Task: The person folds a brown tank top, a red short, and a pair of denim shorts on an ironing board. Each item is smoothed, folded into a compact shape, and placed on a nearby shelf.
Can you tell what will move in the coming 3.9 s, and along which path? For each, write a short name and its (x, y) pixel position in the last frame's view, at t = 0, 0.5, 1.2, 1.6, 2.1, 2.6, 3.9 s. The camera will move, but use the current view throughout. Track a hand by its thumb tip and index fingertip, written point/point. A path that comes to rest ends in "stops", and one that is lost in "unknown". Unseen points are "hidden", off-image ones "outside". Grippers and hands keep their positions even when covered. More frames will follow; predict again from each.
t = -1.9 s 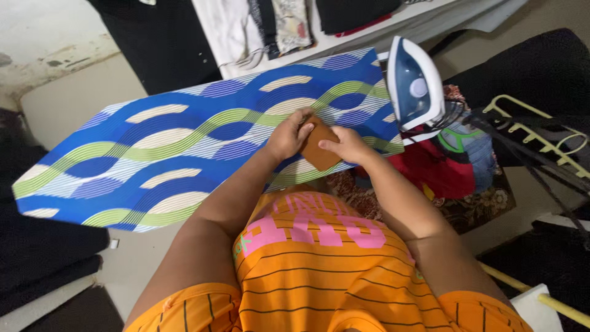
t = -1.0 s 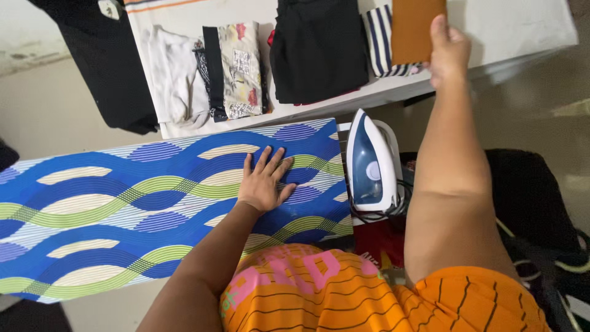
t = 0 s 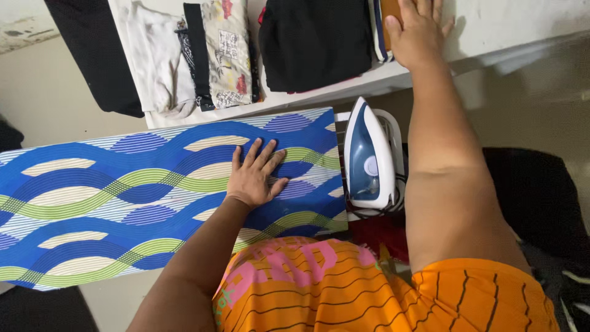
red shorts with black waistband: (380, 234) (380, 234) (380, 234) (380, 234) (390, 230) (380, 247) (324, 263)
green plastic hanger: (424, 205) (424, 205) (424, 205) (424, 205) (424, 205) (419, 247) (471, 263)
left hand: (286, 180)/(282, 150) (292, 183)/(288, 152) (332, 231)/(343, 199) (335, 239)/(347, 207) (338, 236)/(349, 205) (332, 232)/(344, 203) (324, 244)/(327, 235)
right hand: (391, 20)/outside (300, 173)/(309, 143) (402, 245)/(411, 240) (409, 243)/(428, 239) (425, 235)/(437, 232) (416, 293)/(423, 290) (475, 304)/(464, 300)

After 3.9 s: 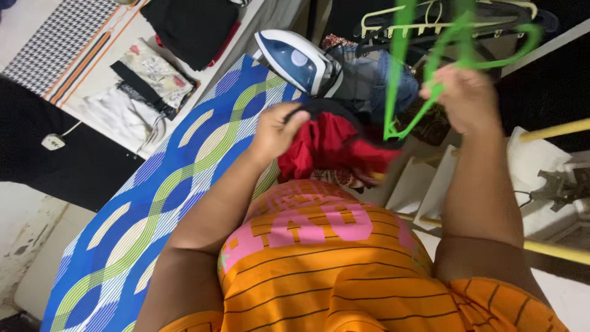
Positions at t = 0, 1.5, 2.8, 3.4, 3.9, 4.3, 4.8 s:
red shorts with black waistband: (332, 146) (295, 150) (204, 209) (200, 216) (187, 228) (176, 256) (175, 268)
green plastic hanger: (438, 60) (284, 259) stops
left hand: (310, 119)/(308, 114) (222, 149)/(231, 146) (177, 285)/(173, 283) (195, 283)/(198, 274) (212, 287)/(217, 277) (189, 305)/(175, 282) outside/(124, 306)
right hand: (452, 64)/(445, 72) (353, 127)/(351, 106) (225, 207)/(214, 198) (230, 268)/(223, 263) (208, 232)/(202, 236) (208, 289)/(193, 286) (244, 253)/(235, 238)

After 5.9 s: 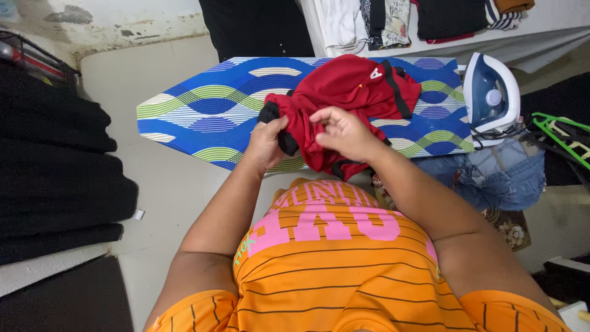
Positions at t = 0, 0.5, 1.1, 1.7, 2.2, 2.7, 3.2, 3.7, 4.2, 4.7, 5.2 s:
red shorts with black waistband: (339, 103) (338, 111) (344, 102) (347, 106) (360, 107) (447, 90) (496, 100) (449, 56) (427, 78) (405, 75) (427, 109)
left hand: (289, 121)/(292, 106) (305, 142)/(306, 114) (334, 147)/(329, 125) (324, 113)/(328, 109) (327, 61)/(338, 76) outside/(454, 1) (583, 62)/(558, 9) (309, 10)/outside outside outside outside
right hand: (319, 134)/(313, 115) (331, 127)/(331, 113) (359, 112)/(351, 92) (338, 153)/(331, 135) (362, 167)/(383, 155) (466, 149)/(488, 132) outside unknown

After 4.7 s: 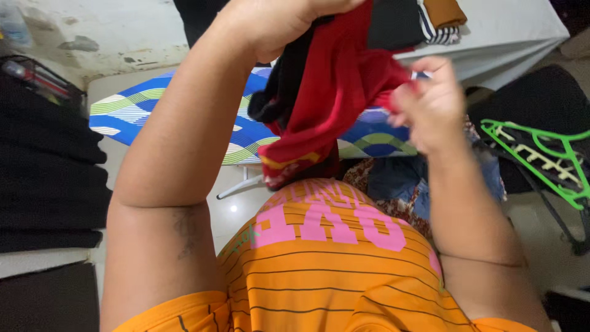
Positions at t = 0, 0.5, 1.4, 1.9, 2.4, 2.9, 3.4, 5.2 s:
red shorts with black waistband: (327, 92) (343, 117) (362, 105) (344, 125) (395, 111) (359, 105) (341, 116) (344, 109)
left hand: outside/(346, 17) (425, 21)/(419, 28) unknown
right hand: (396, 89)/(414, 63) (331, 144)/(327, 118) (409, 180)/(427, 157) (405, 78)/(418, 54) (556, 51)/(551, 34) (489, 84)/(473, 57) (462, 113)/(484, 98) (363, 127)/(390, 74)

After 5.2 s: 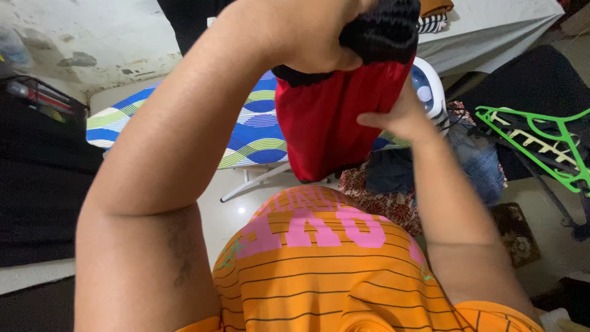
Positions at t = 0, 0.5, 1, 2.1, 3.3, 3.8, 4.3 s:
red shorts with black waistband: (336, 106) (301, 88) (280, 71) (284, 95) (288, 101) (283, 102) (289, 106)
right hand: (359, 122)/(383, 65) (323, 141)/(338, 114) (363, 114)/(368, 94) (302, 110)/(302, 94) (320, 67)/(320, 44) (342, 89)/(335, 81) (338, 105)/(338, 98)

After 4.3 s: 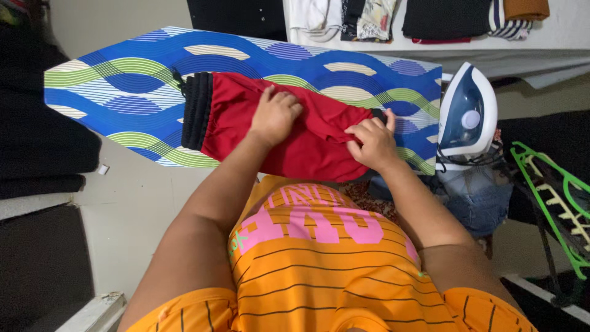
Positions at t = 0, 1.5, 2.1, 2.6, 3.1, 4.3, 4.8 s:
red shorts with black waistband: (286, 131) (275, 131) (227, 138) (230, 132) (227, 129) (235, 137) (232, 135)
left hand: (294, 115)/(301, 105) (326, 153)/(314, 114) (181, 111)/(206, 106) (206, 133)/(193, 97) (214, 168)/(223, 162) (241, 137)/(237, 109) (236, 145)/(226, 111)
right hand: (347, 143)/(349, 135) (349, 134)/(361, 116) (237, 107)/(240, 93) (253, 152)/(255, 121) (242, 159)/(243, 119) (241, 166)/(252, 107) (238, 164)/(243, 117)

